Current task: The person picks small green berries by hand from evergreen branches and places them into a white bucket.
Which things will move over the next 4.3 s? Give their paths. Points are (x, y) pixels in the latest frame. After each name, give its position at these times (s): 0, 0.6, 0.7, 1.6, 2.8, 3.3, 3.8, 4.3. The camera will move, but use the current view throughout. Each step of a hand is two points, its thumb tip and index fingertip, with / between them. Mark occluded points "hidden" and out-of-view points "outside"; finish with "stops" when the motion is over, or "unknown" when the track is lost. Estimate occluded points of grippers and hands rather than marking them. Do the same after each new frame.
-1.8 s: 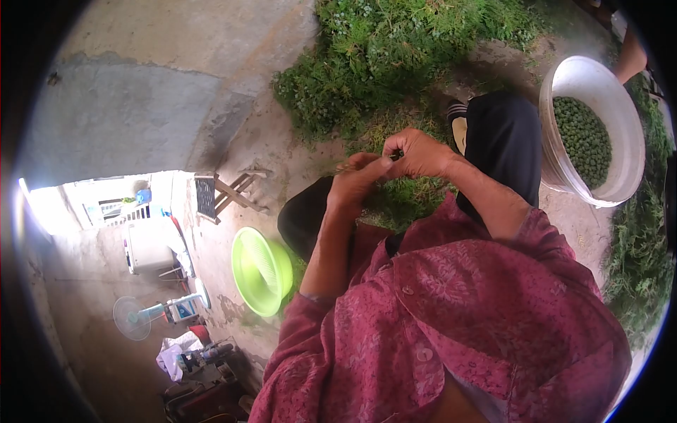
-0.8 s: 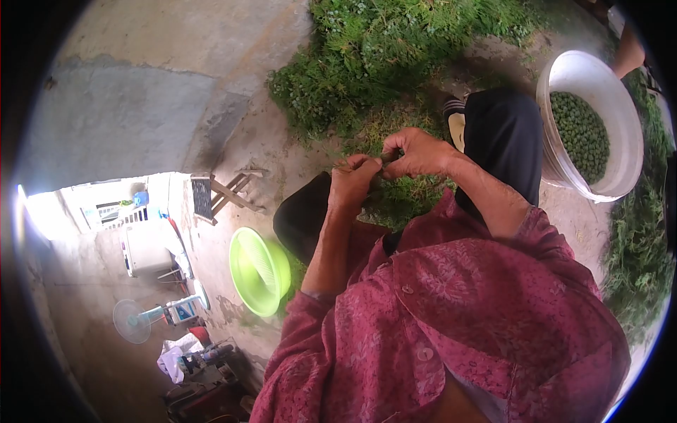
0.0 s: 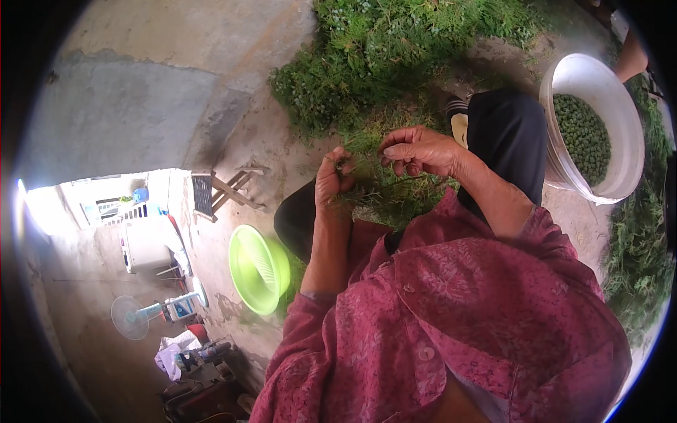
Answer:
thin evergreen branch: (383, 180) (388, 176) (393, 178) (395, 197) hidden hidden hidden hidden
left hand: (337, 151)/(342, 154) (357, 149)/(361, 159) (361, 149)/(365, 159) (377, 195)/(366, 185) (257, 156)/(248, 153) (312, 169)/(308, 151) (321, 168)/(319, 149) (315, 166)/(317, 151)
right hand: (388, 151)/(383, 153) (391, 138)/(382, 136) (391, 144)/(385, 141) (594, 87)/(592, 81) (369, 175)/(371, 158) (398, 145)/(403, 124) (389, 213)/(394, 198) (354, 130)/(349, 114)

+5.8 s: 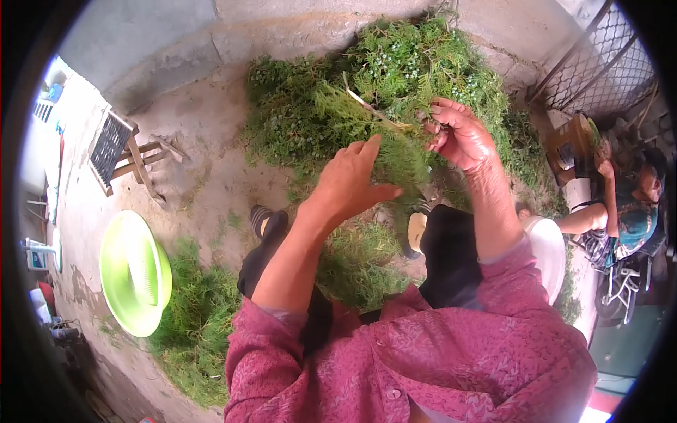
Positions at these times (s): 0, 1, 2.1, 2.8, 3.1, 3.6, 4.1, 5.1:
large evergreen branch with berries: (386, 129) (386, 117) (390, 109) (396, 100) (372, 104) (308, 93) (319, 94) (325, 92)
left hand: (384, 182)/(374, 141) (355, 104)/(364, 110) (326, 86)/(338, 85) (334, 88)/(342, 90) (308, 90)/(316, 88) (260, 101)/(266, 103) (259, 100)/(265, 102) (276, 98)/(281, 99)
right hand: (432, 111)/(427, 106) (466, 99)/(459, 100) (464, 128)/(448, 112) (448, 100)/(444, 95) (445, 108)/(443, 117) (433, 118)/(421, 111) (380, 129)/(379, 129) (373, 136)/(381, 122)

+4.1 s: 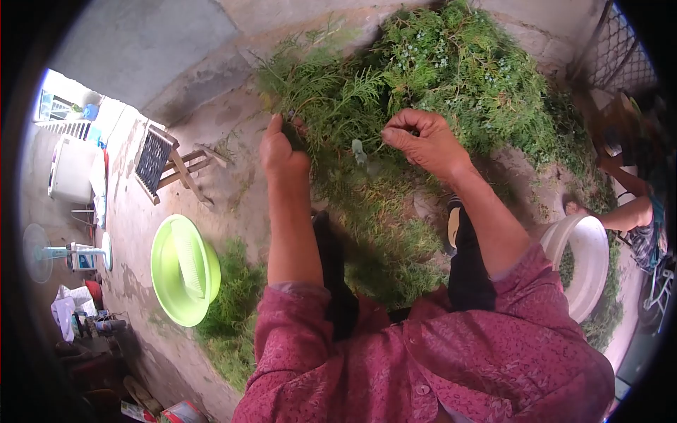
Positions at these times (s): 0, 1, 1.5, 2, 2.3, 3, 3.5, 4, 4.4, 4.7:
large evergreen branch with berries: (326, 104) (330, 102) (325, 101) (325, 106) (317, 108) (383, 121) (364, 113) (341, 112) stops
handful of green berries: hidden (407, 133) (374, 140) (406, 144) (424, 137) (412, 138) (427, 132) (424, 156) (409, 156) hidden
left hand: (274, 115)/(281, 115) (289, 112)/(295, 111) (293, 116)/(298, 115) (279, 121)/(286, 120) (274, 121)/(281, 120) (398, 131)/(396, 134) (362, 121)/(361, 122) (309, 112)/(308, 111) (300, 111)/(301, 112) (295, 112)/(297, 112)
right hand: (384, 135)/(387, 133) (377, 143)/(387, 127) (366, 147)/(377, 137) (382, 144)/(384, 147) (424, 110)/(416, 117) (409, 135)/(398, 133) (427, 119)/(423, 117) (403, 170)/(407, 168) (386, 169)/(397, 170) (384, 153)/(389, 159)

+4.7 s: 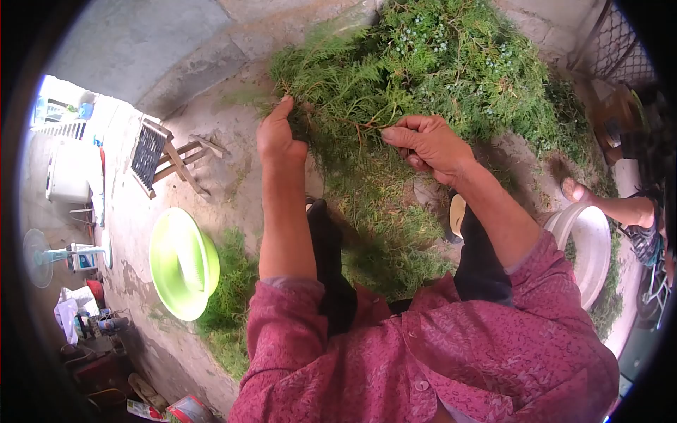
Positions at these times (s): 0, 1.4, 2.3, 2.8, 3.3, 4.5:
large evergreen branch with berries: (336, 97) (310, 99) (297, 106) (299, 98) (290, 119) (265, 158)
handful of green berries: hidden (403, 162) (395, 183) (391, 195) (376, 176) hidden
left hand: (289, 96)/(291, 97) (259, 108)/(263, 107) (251, 106)/(253, 106) (250, 112)/(256, 107) (270, 104)/(276, 94) (258, 121)/(271, 95)
right hand: (384, 137)/(389, 143) (403, 153)/(394, 155) (355, 165)/(360, 173) (375, 184)/(370, 189) (358, 151)/(357, 156) (336, 175)/(331, 166)

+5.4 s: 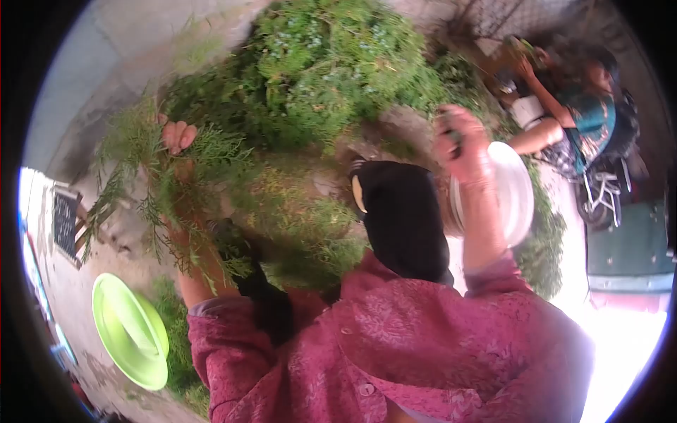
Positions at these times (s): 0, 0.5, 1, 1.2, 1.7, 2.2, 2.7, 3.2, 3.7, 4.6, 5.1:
large evergreen branch with berries: (169, 174) (294, 119) hidden hidden hidden hidden hidden hidden hidden hidden hidden
left hand: (146, 138)/(161, 120) (245, 101)/(248, 107) (221, 134)/(215, 140) (215, 155)/(208, 160) (249, 214)/(248, 201) (226, 194)/(220, 181) (204, 193)/(199, 174) (195, 198)/(188, 196) (203, 200)/(197, 181) (198, 199)/(194, 180) (191, 200)/(190, 182)
right hand: (451, 118)/(443, 109) (476, 123)/(466, 109) (291, 207)/(275, 193) (305, 277)/(292, 272) (268, 165)/(267, 154) (264, 162)/(265, 159) (216, 168)/(214, 169) (201, 183)/(194, 179) (215, 177)/(218, 177) (206, 171)/(210, 173) (210, 173)/(216, 171)

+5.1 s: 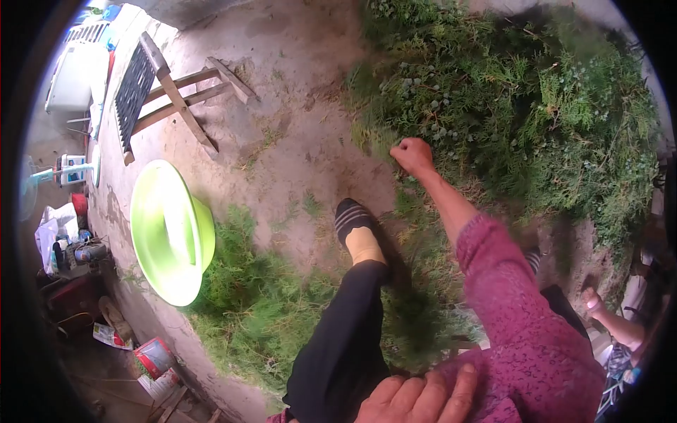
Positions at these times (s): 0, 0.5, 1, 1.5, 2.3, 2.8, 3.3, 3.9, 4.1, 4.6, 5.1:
small evergreen sprig: (374, 137) (496, 268) (585, 387) hidden hidden hidden hidden hidden hidden hidden hidden
leafy evergreen sprig with berries: hidden hidden hidden hidden hidden (546, 372) outside (636, 293) (638, 314) (620, 344) (608, 350)
left hand: (454, 398)/(475, 368) (496, 406)/(520, 382) (579, 395)/(576, 386) unknown
right hand: (396, 149)/(405, 151) (525, 255)/(530, 262) (603, 385)/(596, 387) unknown

